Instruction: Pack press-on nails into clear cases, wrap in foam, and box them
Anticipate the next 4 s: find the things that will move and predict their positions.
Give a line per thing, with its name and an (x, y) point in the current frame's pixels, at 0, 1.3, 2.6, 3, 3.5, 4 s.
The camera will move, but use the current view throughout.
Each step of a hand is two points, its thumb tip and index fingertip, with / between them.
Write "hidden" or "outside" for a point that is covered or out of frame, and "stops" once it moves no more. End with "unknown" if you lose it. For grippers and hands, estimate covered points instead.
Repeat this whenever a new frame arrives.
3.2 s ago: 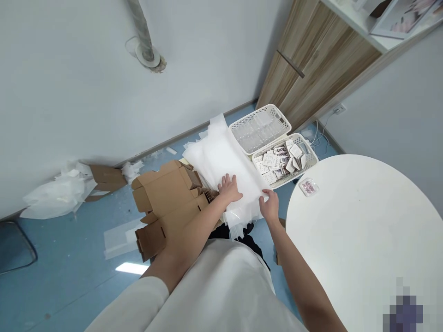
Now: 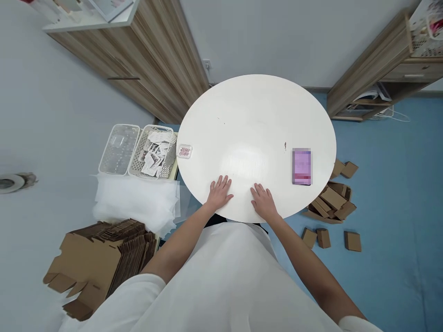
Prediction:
clear case of press-on nails: (185, 151) (187, 153) (241, 194) (240, 193) (242, 192) (239, 197)
left hand: (232, 195)/(233, 182) (183, 165)/(181, 154) (231, 202)/(236, 194) (232, 208)/(240, 197) (233, 207)/(240, 195) (231, 203)/(238, 200)
right hand: (254, 200)/(250, 189) (189, 165)/(190, 153) (250, 206)/(246, 197) (249, 204)/(244, 193) (248, 203)/(245, 193) (245, 208)/(240, 201)

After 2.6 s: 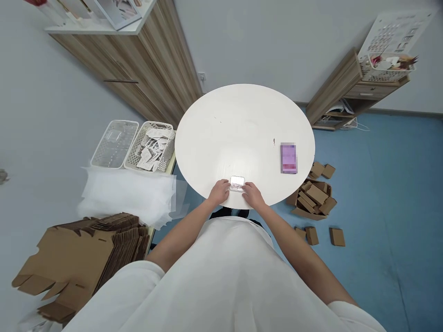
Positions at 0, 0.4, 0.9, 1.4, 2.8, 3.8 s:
left hand: (227, 191)/(232, 184) (229, 197)/(236, 186) (230, 195)/(236, 184) (228, 191)/(234, 188) (229, 190)/(235, 183) (233, 201)/(241, 183)
right hand: (245, 194)/(241, 187) (244, 193)/(239, 183) (243, 192)/(240, 183) (241, 194)/(236, 189) (243, 174)/(239, 176) (247, 182)/(259, 181)

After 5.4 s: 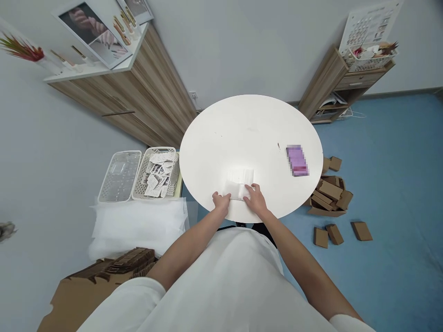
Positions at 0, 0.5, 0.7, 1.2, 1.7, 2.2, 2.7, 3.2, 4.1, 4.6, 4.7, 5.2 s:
white foam sheet: (239, 184) (243, 183) (244, 182) (245, 182) (244, 181) (242, 197) (243, 190) (242, 187) (221, 177) (191, 164) stops
left hand: (231, 195)/(226, 185) (238, 191)/(235, 195) (248, 191)/(246, 194) (245, 200)/(248, 195) (244, 202)/(247, 191) (239, 216)/(244, 205) (240, 197)/(240, 193) (236, 193)/(232, 190) (217, 184)/(216, 182) (189, 173)/(187, 168) (189, 172)/(187, 167) (191, 176)/(184, 169)
right hand: (246, 198)/(245, 186) (245, 198)/(246, 186) (247, 197)/(246, 187) (251, 190)/(251, 187) (249, 205)/(246, 192) (250, 216)/(247, 208) (247, 194)/(250, 194) (249, 188)/(249, 184) (228, 183)/(231, 180) (197, 171)/(198, 166) (196, 171)/(198, 166) (201, 178)/(206, 168)

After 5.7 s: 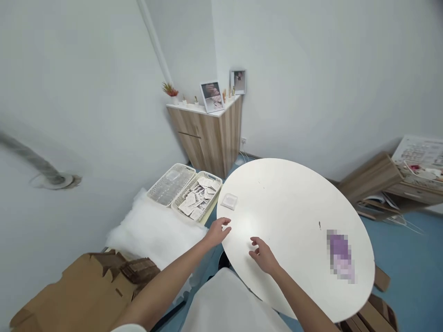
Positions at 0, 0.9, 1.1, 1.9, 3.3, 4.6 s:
brown cardboard mailer box: (73, 297) (90, 302) (104, 292) (119, 288) (114, 281) (276, 245)
left hand: (230, 227)/(231, 222) (136, 305)/(134, 291) outside/(91, 326) outside outside (248, 248)/(249, 244)
right hand: (253, 252)/(250, 241) (161, 302)/(160, 283) (127, 310)/(128, 287) (128, 282)/(131, 281) (123, 287)/(133, 269) (320, 269)/(309, 264)

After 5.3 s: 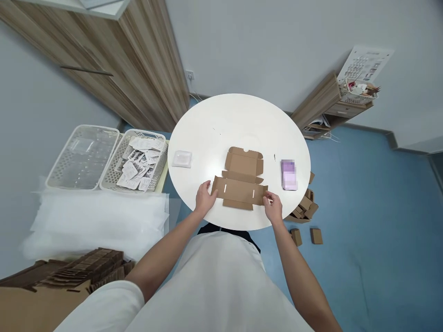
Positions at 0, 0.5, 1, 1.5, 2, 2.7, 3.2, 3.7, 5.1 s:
brown cardboard mailer box: (242, 179) (242, 180) (240, 179) (237, 184) (231, 183) (228, 186) (232, 183) stops
left hand: (217, 191)/(212, 182) (230, 211)/(233, 193) (232, 199)/(233, 177) (228, 204)/(233, 183) (209, 203)/(204, 191) (201, 203)/(201, 197) (218, 197)/(216, 188) (215, 197)/(214, 193) (221, 217)/(221, 184)
right hand: (266, 198)/(266, 192) (265, 175)/(267, 171) (260, 173)/(258, 176) (241, 208)/(244, 184) (239, 208)/(238, 187) (237, 210)/(235, 188) (232, 211)/(237, 186) (230, 214)/(237, 187) (252, 204)/(262, 195)

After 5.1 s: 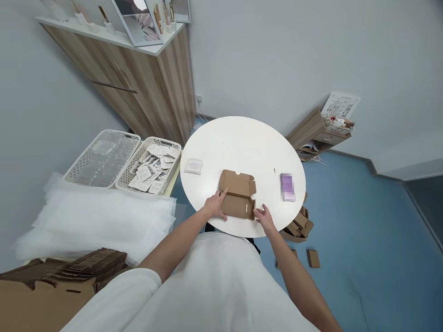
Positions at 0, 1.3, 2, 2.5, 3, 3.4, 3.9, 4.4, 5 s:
white foam sheet: (193, 166) (193, 166) (193, 166) (193, 166) (195, 167) (197, 169) (210, 179) (248, 194) (245, 195)
brown cardboard mailer box: (237, 195) (244, 195) (243, 188) (249, 186) stops
left hand: (227, 222)/(228, 190) (241, 208)/(231, 189) (239, 203)/(230, 190) (219, 199)/(208, 188) (190, 172)/(186, 164) (192, 175)/(190, 166) (201, 184)/(201, 177) (244, 200)/(246, 193) (246, 205)/(246, 199)
right hand: (256, 211)/(264, 204) (258, 207)/(259, 199) (258, 202)/(259, 196) (264, 193)/(270, 185) (206, 172)/(208, 170) (199, 169)/(202, 167) (216, 181)/(216, 176) (256, 201)/(255, 194) (250, 205)/(249, 194)

